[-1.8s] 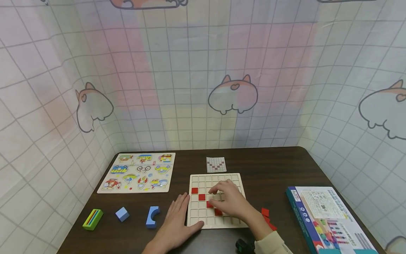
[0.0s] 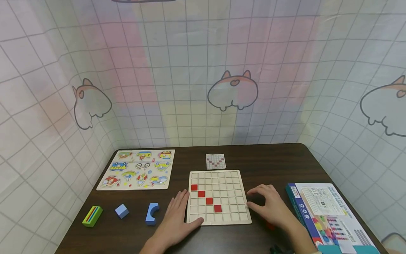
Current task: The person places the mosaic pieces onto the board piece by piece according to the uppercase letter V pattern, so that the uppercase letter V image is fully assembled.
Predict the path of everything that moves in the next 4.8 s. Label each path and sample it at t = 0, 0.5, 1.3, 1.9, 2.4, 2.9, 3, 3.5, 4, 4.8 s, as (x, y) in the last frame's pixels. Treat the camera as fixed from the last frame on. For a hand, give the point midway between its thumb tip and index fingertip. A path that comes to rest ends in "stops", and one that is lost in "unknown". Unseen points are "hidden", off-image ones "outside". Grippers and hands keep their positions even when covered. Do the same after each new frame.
red square mosaic tile: (265, 208) (265, 208) (265, 207) (263, 202) (255, 199) (242, 199) (241, 199) (233, 199) (226, 200) (224, 200)
right hand: (244, 195) (252, 200) (258, 204) (257, 199) (249, 196) (237, 196) (235, 196) (229, 197) (223, 198) (221, 198)

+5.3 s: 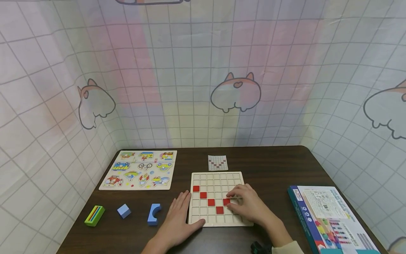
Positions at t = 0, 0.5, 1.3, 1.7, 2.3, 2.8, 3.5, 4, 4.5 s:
red square mosaic tile: (270, 220) (270, 220) (270, 220) (270, 220) (270, 220) (272, 220) (266, 212) (258, 205) (247, 200)
right hand: (226, 199) (232, 201) (245, 207) (251, 212) (259, 216) (264, 216) (259, 209) (252, 202) (241, 198)

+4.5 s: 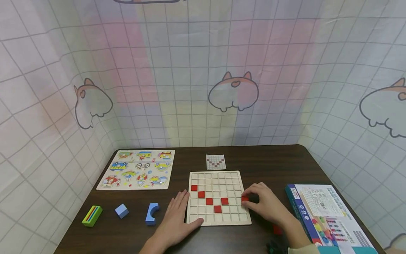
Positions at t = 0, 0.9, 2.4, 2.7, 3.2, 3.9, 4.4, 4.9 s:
red square mosaic tile: (245, 199) (232, 193) stops
right hand: (239, 196) (228, 191) (231, 192) (234, 196) (242, 201) (250, 207) (258, 215) (263, 223)

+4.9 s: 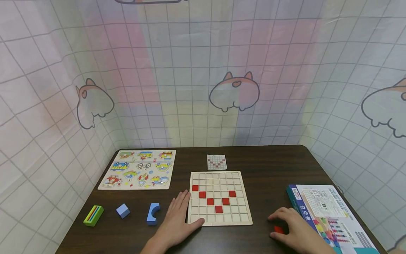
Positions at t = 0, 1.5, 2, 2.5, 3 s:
red square mosaic tile: (278, 229) (269, 218) (259, 206) (250, 197) hidden
right hand: (264, 223) (262, 216) (253, 203) (244, 194) unknown

